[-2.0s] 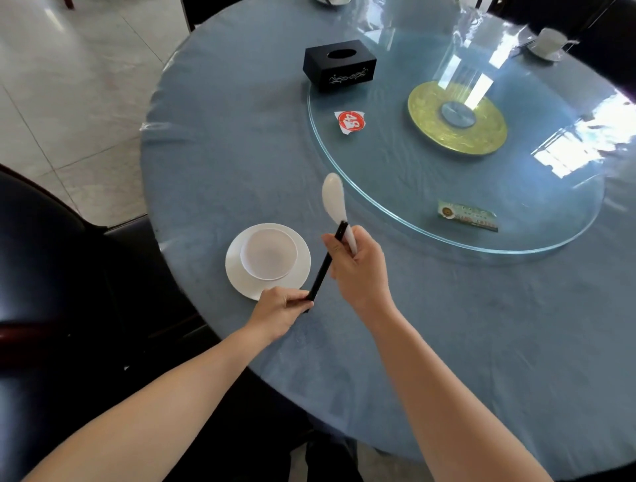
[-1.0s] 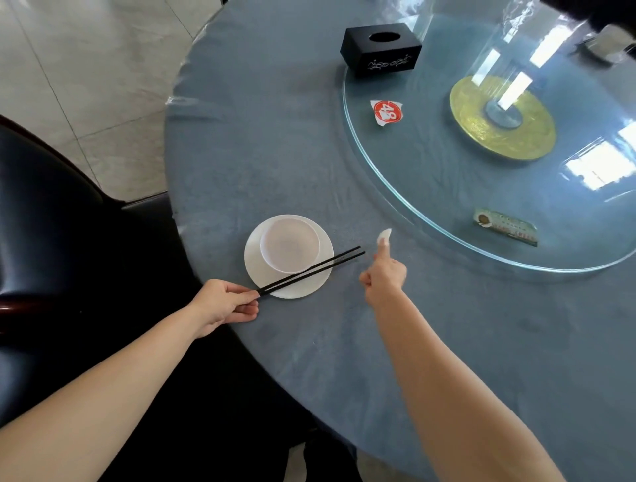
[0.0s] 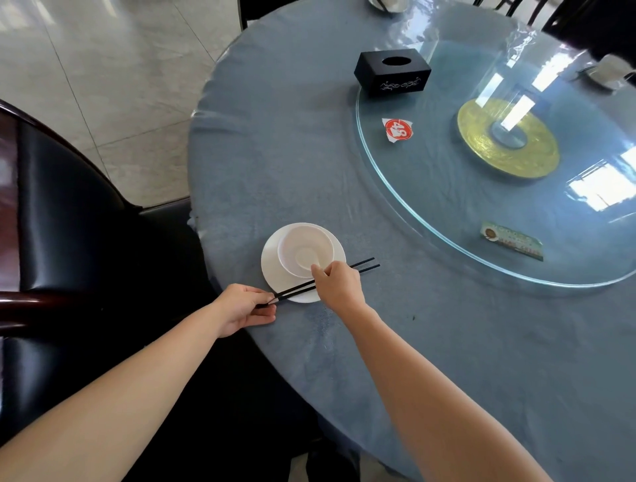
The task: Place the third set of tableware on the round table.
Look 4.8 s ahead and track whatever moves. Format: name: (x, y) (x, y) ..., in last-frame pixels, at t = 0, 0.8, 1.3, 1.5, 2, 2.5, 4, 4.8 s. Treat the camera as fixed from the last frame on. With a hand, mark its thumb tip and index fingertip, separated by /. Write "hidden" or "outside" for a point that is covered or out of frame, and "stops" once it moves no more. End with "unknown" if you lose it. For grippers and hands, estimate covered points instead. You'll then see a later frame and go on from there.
left hand: (274, 299)/(276, 302) (272, 301)/(272, 302) (264, 290)/(272, 298) (259, 286)/(268, 294) (245, 291)/(246, 285) (247, 304)/(248, 296) (251, 296)/(264, 293) (252, 301)/(246, 279)
right hand: (317, 264)/(331, 285) (347, 267)/(333, 280) (345, 272)/(334, 281) (340, 278)/(328, 285) (346, 285)/(335, 291) (373, 271)/(369, 259) (376, 274)/(365, 280) (370, 275)/(373, 278)

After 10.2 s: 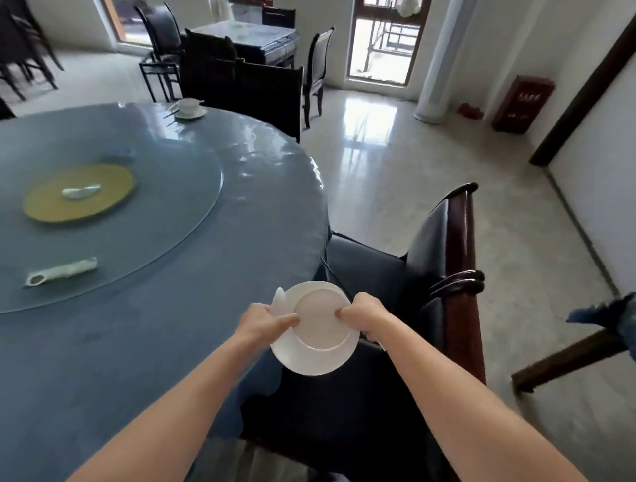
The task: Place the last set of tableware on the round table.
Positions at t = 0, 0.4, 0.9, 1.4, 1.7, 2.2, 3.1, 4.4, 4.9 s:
white bowl on white plate: (316, 326) (294, 270) (275, 259) (271, 257) stops
white soup spoon: (278, 302) (261, 262) (248, 261) (239, 260) (238, 231) (253, 228) (272, 249) stops
black chopsticks with silver bands: (356, 309) (318, 245) (294, 236) (292, 235) (282, 217) (292, 221) (298, 227) (294, 218) (295, 230)
left hand: (300, 318)/(290, 325) (278, 267)/(268, 278) (261, 262)/(250, 274) (252, 254)/(240, 271) (241, 244)/(246, 244) (264, 230)/(259, 232) (252, 258)/(247, 254) (296, 252)/(304, 258) (297, 270)/(303, 272)
right hand: (340, 312)/(348, 312) (304, 257)/(313, 257) (277, 251)/(291, 246) (272, 244)/(292, 239) (260, 220)/(268, 229) (273, 230)/(278, 235) (281, 230)/(285, 233) (284, 184)/(286, 200) (288, 189)/(287, 206)

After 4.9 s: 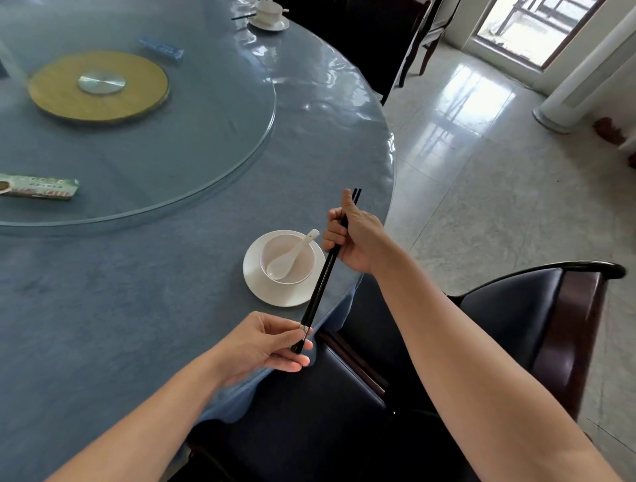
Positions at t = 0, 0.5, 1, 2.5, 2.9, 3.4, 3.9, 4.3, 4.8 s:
black chopsticks with silver bands: (327, 270) (321, 268) (340, 273) (317, 261) (317, 261) (313, 259) stops
left hand: (306, 330)/(315, 332) (313, 331)/(319, 333) (338, 335)/(342, 341) (241, 303)/(242, 327) stops
right hand: (343, 190)/(331, 218) (326, 246)/(309, 257) (336, 276)/(329, 278) (312, 269)/(320, 266) (314, 265)/(320, 261) (316, 262)/(315, 265) stops

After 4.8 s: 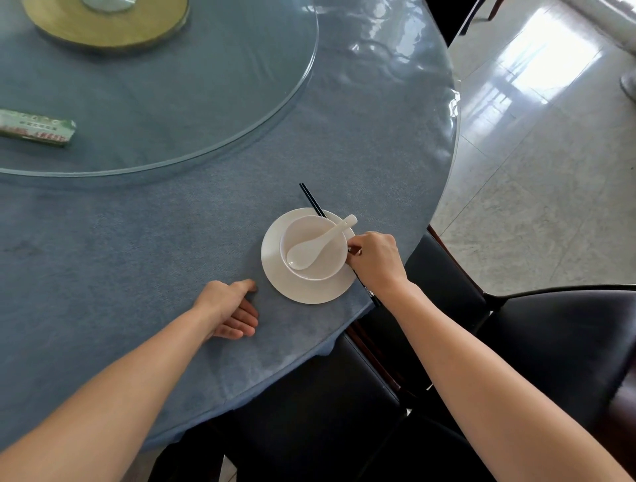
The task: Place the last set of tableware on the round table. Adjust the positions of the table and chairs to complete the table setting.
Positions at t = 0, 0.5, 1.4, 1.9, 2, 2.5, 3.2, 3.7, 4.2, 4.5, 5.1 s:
left hand: (255, 289)/(254, 319) (255, 291)/(253, 317) outside outside outside (399, 415)/(388, 399) (296, 342)/(272, 328) (306, 323)/(299, 353) (300, 326)/(291, 348) (296, 330)/(277, 334) (288, 318)/(264, 310)
right hand: (347, 251)/(350, 258) (354, 262)/(364, 267) outside outside outside (596, 398)/(612, 414) (405, 280)/(391, 270) (399, 277)/(394, 277) (396, 274)/(394, 275) (397, 274)/(393, 273) (391, 266)/(403, 271)

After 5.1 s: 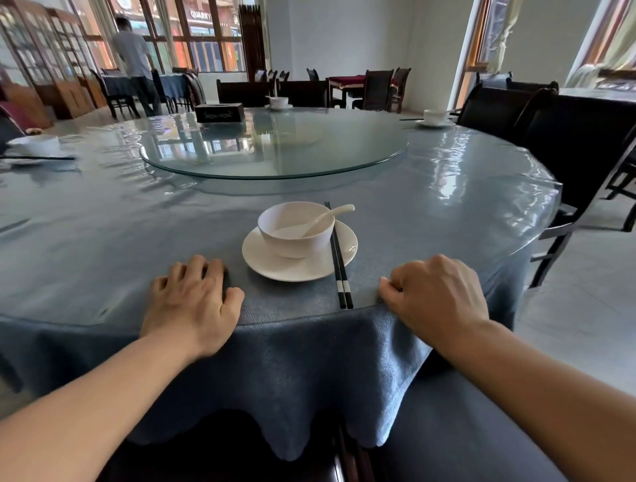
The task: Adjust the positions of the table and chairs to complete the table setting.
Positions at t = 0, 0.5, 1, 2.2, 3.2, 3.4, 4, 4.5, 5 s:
white soup spoon: (312, 224) (312, 224) (312, 224) (339, 212) (289, 229) (291, 231) (288, 230) (277, 215) (277, 215)
left hand: (232, 282)/(222, 276) (234, 282)/(224, 282) (235, 278)/(223, 272) (338, 208)/(339, 208) (262, 211)/(256, 218) (259, 221)/(255, 219) (245, 209)/(245, 217) (206, 286)/(197, 296) unknown
right hand: (385, 274)/(409, 297) (381, 281)/(403, 268) (384, 278)/(396, 278) (374, 266)/(370, 257) (372, 265)/(367, 253) (371, 265)/(366, 253) (372, 267)/(368, 258) (429, 266)/(429, 278) unknown

